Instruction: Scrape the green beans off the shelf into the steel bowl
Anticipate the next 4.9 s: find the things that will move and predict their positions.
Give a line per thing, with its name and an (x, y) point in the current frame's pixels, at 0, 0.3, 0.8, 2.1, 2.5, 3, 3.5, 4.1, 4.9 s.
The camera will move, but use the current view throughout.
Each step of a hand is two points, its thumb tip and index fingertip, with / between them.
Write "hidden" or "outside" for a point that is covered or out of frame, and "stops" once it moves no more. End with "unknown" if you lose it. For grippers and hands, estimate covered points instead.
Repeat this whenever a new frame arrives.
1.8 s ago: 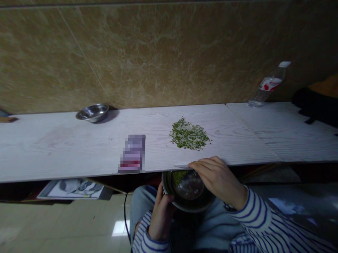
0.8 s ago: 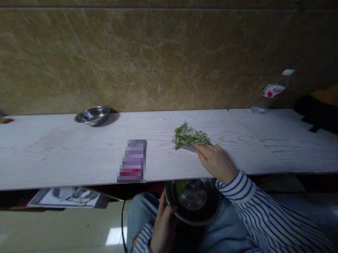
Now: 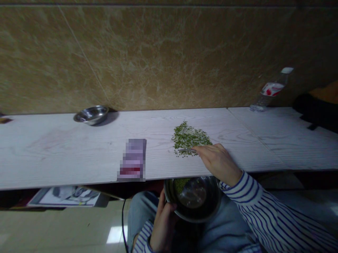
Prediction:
small knife: (190, 150) (186, 151) (196, 154) (200, 159) (197, 158) (198, 161) (197, 158) (198, 165) (198, 164)
right hand: (200, 152)/(192, 149) (198, 154)/(189, 150) (207, 158)/(197, 153) (210, 164)/(202, 159) (209, 163)/(200, 158) (209, 166)/(200, 162) (209, 164)/(199, 159) (211, 168)/(201, 164) (211, 168)/(200, 165)

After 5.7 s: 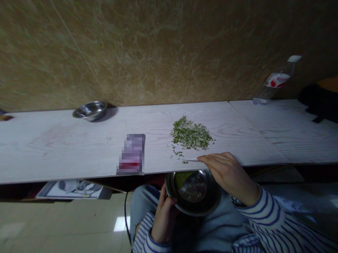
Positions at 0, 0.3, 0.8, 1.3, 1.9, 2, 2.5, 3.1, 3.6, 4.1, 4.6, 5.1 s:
large steel bowl: (193, 192) (192, 192) (192, 191) (189, 191) (191, 192) (191, 192) (191, 194) (187, 192) (187, 191) (186, 192) (181, 191) (175, 191)
small knife: (195, 160) (199, 154) (194, 155) (190, 157) (193, 163) (199, 156) (184, 167) (184, 161) (191, 156) (188, 153) (183, 153) (173, 164)
left hand: (175, 197)/(170, 177) (174, 197)/(169, 177) (174, 197)/(168, 177) (171, 197)/(166, 177) (173, 197)/(168, 178) (174, 197)/(169, 178) (175, 198)/(171, 178) (170, 198)/(164, 177) (168, 197)/(164, 176) (167, 194)/(163, 176) (162, 196)/(159, 177) (156, 197)/(153, 178)
right hand: (208, 163)/(198, 159) (210, 158)/(201, 154) (205, 159)/(196, 154) (202, 160)/(193, 157) (206, 164)/(196, 162) (211, 161)/(202, 157) (195, 173)/(186, 166) (195, 165)/(187, 159) (200, 160)/(193, 154) (197, 157)/(190, 151) (190, 155)/(184, 150) (184, 166)/(175, 163)

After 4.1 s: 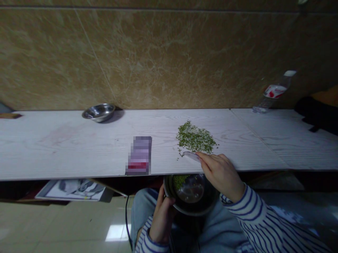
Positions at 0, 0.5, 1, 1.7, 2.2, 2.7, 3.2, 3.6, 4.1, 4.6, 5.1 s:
large steel bowl: (191, 194) (187, 193) (180, 194) (186, 196) (186, 194) (183, 195) (186, 195) (187, 194) (185, 194) stops
small knife: (194, 156) (189, 155) (180, 165) (197, 160) (196, 151) (189, 148) (198, 137) (189, 142) (182, 140) (181, 145) (178, 154)
left hand: (173, 196)/(167, 178) (168, 197)/(164, 179) (162, 198)/(158, 180) (169, 201)/(164, 181) (169, 200)/(166, 181) (167, 200)/(163, 182) (170, 199)/(166, 181) (170, 199)/(166, 181) (168, 198)/(164, 180) stops
right hand: (202, 160)/(196, 154) (196, 158)/(190, 152) (190, 168)/(182, 165) (207, 162)/(199, 157) (203, 153)/(196, 149) (195, 149)/(191, 144) (204, 141)/(199, 136) (198, 144)/(191, 140) (190, 142)/(183, 140) (190, 144)/(183, 143) (187, 150)/(181, 153)

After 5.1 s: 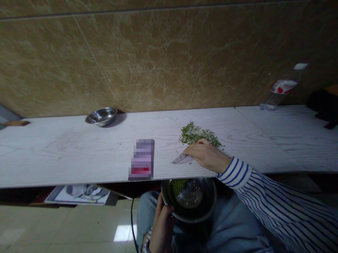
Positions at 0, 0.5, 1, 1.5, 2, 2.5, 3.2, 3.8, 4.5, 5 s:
large steel bowl: (189, 199) (193, 199) stops
small knife: (182, 157) (196, 158) (199, 160) (203, 163) (204, 167) (202, 167) (202, 162) (201, 161) (198, 166) (193, 166)
pile of green beans: (198, 135) (198, 138) (200, 140) stops
left hand: (172, 205)/(167, 185) (175, 204)/(170, 184) (176, 204)/(170, 183) stops
right hand: (192, 153)/(185, 156) (207, 158)/(197, 157) (211, 163)/(201, 160) (217, 167)/(207, 163) (218, 171)/(207, 167) (215, 173)/(205, 168) (214, 170)/(205, 163) (212, 166)/(202, 159) (211, 170)/(201, 164) (206, 171)/(196, 165)

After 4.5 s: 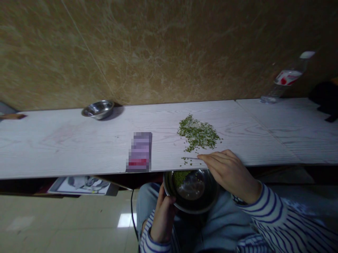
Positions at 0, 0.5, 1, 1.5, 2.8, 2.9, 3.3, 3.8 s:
small knife: (194, 158) (190, 158) (188, 162) (201, 157) (196, 139) (194, 141) (193, 146) (201, 152)
right hand: (208, 162)/(198, 157) (202, 163)/(192, 158) (201, 168)/(191, 163) (213, 164)/(203, 158) (205, 143)/(197, 138) (205, 146)/(196, 142) (204, 151)/(195, 147) (214, 158)/(204, 153)

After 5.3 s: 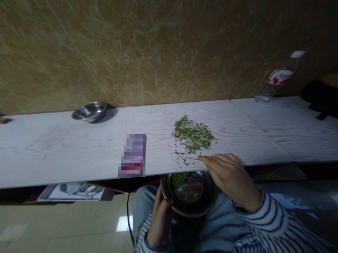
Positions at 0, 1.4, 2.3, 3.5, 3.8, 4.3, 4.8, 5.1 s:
large steel bowl: (189, 193) (183, 194) (177, 193) (190, 196) (189, 197) (196, 201) (199, 195) (200, 193)
small knife: (195, 158) (191, 152) (177, 154) (189, 162) (183, 174) (207, 174) (233, 164) (223, 153)
left hand: (171, 198)/(166, 177) (165, 199)/(160, 179) (158, 197)/(155, 179) (171, 203)/(167, 182) (173, 205)/(165, 182) (178, 213)/(170, 190) (186, 204)/(177, 188) (183, 200)/(174, 183)
right hand: (209, 165)/(198, 158) (200, 158)/(193, 151) (186, 157)/(179, 153) (201, 168)/(191, 161) (196, 183)/(185, 175) (222, 181)/(210, 172) (247, 173)/(236, 164) (235, 159)/(226, 152)

